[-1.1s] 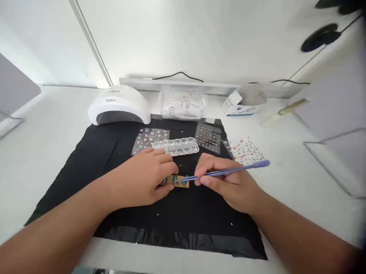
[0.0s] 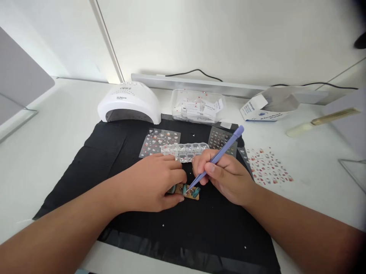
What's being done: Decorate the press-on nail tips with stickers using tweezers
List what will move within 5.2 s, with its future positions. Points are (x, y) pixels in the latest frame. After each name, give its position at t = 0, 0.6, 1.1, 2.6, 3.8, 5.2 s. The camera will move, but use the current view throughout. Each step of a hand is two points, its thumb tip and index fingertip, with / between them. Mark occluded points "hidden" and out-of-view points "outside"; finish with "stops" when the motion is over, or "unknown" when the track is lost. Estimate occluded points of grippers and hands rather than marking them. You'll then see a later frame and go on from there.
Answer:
purple tweezers: (216, 160) (212, 157) (212, 156) (212, 156) (205, 154) (206, 154)

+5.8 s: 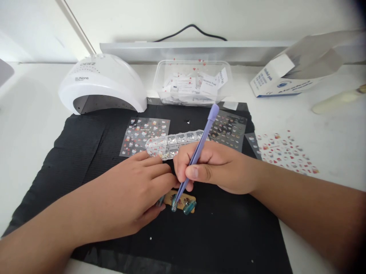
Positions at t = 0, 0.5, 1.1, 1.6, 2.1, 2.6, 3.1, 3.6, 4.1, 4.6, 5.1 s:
purple tweezers: (197, 155) (196, 155) (196, 154) (212, 145) (209, 147) (209, 146) (209, 145) (210, 146) (203, 152) (245, 147) (278, 177)
clear sheet of cartoon cat stickers: (145, 138) (145, 138) (145, 138) (145, 138) (145, 138) (145, 138) (145, 138) (145, 138) (145, 138) (135, 139) (134, 142)
left hand: (165, 200)/(170, 195) (166, 200)/(169, 195) (166, 200)/(171, 194) (165, 206)/(182, 211) (162, 205)/(176, 217) (163, 204)/(170, 218) (163, 205)/(182, 217) (144, 156)/(150, 161) (117, 117)/(97, 130) (142, 143)/(142, 120) (144, 142)/(143, 135)
right hand: (183, 174)/(186, 181) (183, 173)/(185, 180) (181, 175)/(182, 180) (210, 131)/(210, 148) (209, 137)/(205, 153) (209, 136)/(205, 154) (209, 134)/(206, 150) (206, 137)/(203, 152) (199, 152)/(195, 164) (237, 144)/(220, 157) (274, 169)/(243, 169)

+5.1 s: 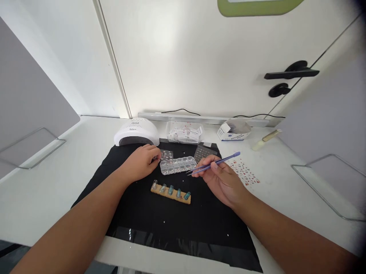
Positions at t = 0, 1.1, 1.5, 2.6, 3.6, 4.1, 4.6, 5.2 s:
purple tweezers: (213, 164) (224, 172) (223, 175) (229, 186) (237, 189) (239, 188) (242, 193) (241, 190)
clear sheet of cartoon cat stickers: (162, 157) (190, 189) (188, 187) (187, 191) (186, 189) (187, 193) (188, 189) (188, 188)
left hand: (162, 161)/(162, 157) (176, 174)/(179, 157) (176, 179)/(179, 180) (180, 190)/(187, 183) (183, 191)/(190, 189) (184, 189)/(190, 188) (182, 186)/(189, 182) (183, 186)/(188, 185)
right hand: (211, 161)/(205, 164) (221, 172)/(211, 175) (217, 177)/(209, 178) (215, 188)/(206, 187) (221, 192)/(213, 188) (224, 194)/(214, 187) (221, 197)/(212, 188) (218, 192)/(210, 185)

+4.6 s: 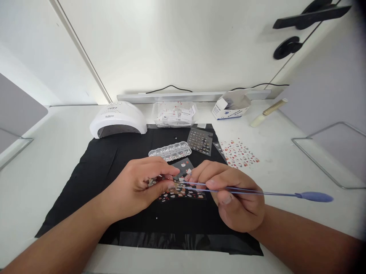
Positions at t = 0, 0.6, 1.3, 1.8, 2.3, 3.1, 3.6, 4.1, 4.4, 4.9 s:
purple tweezers: (249, 191) (246, 185) (245, 185) (244, 185) (243, 184) (236, 176) (234, 176) (234, 177) (229, 173) (224, 170)
clear sheet of cartoon cat stickers: (180, 183) (179, 181) (178, 186) (177, 185) (177, 187) (176, 190) (176, 186) stops
right hand: (218, 194)/(207, 187) (215, 187)/(204, 182) (213, 188)/(203, 185) (213, 187)/(202, 185) (214, 187)/(203, 184) (214, 180)/(204, 177) (214, 180)/(203, 179) (211, 179)/(201, 175) (209, 175)/(200, 173) (206, 172)/(198, 172)

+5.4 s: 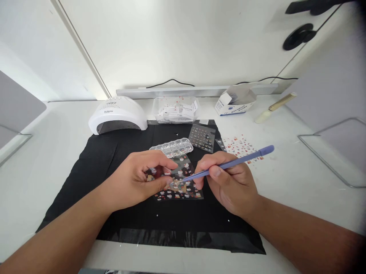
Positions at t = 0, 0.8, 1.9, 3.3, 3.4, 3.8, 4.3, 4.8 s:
purple tweezers: (225, 166) (220, 158) (216, 158) (222, 167) stops
tan strip with press-on nail tips: hidden (163, 183) (170, 181) (175, 181) stops
clear sheet of cartoon cat stickers: (176, 179) (154, 140) stops
left hand: (170, 178)/(177, 172) (152, 156)/(160, 144) (170, 187)/(171, 180) (174, 185)/(171, 187) stops
right hand: (212, 167)/(203, 169) (206, 158)/(205, 160) (196, 161)/(192, 165) (195, 177)/(187, 174) stops

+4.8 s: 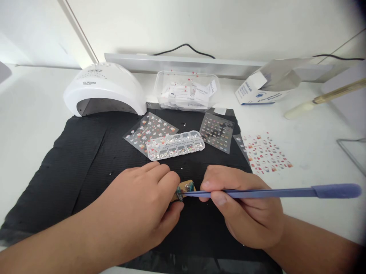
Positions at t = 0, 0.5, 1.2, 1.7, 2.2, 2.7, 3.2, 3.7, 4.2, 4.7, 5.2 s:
purple tweezers: (265, 193) (266, 195) (266, 195) (274, 193) (267, 175) (260, 164) (237, 157) (238, 162) (243, 163) (271, 176) (319, 194)
tan strip with press-on nail tips: (179, 190) (179, 190) (179, 190) (179, 191) (177, 193) (168, 195) (161, 195) stops
clear sheet of cartoon cat stickers: (150, 135) (150, 135) (150, 135) (150, 135) (150, 135) (150, 135) (151, 129) (152, 138) (159, 140) (173, 142) (192, 161)
left hand: (176, 196)/(172, 199) (175, 196)/(172, 198) (177, 196)/(172, 198) (176, 199)/(171, 199) (169, 198)/(168, 197) (164, 199)/(171, 182) (154, 144)/(142, 118) (156, 160)/(149, 118) (156, 156)/(154, 119) (152, 138)/(149, 141) (161, 159)/(162, 159)
right hand: (209, 193)/(200, 194) (211, 191)/(199, 195) (211, 195)/(201, 198) (217, 194)/(206, 188) (228, 176)/(219, 174) (235, 165)/(226, 167) (214, 155)/(209, 163) (214, 160)/(207, 167) (218, 160)/(211, 168) (246, 170)/(234, 174) (279, 185)/(264, 184)

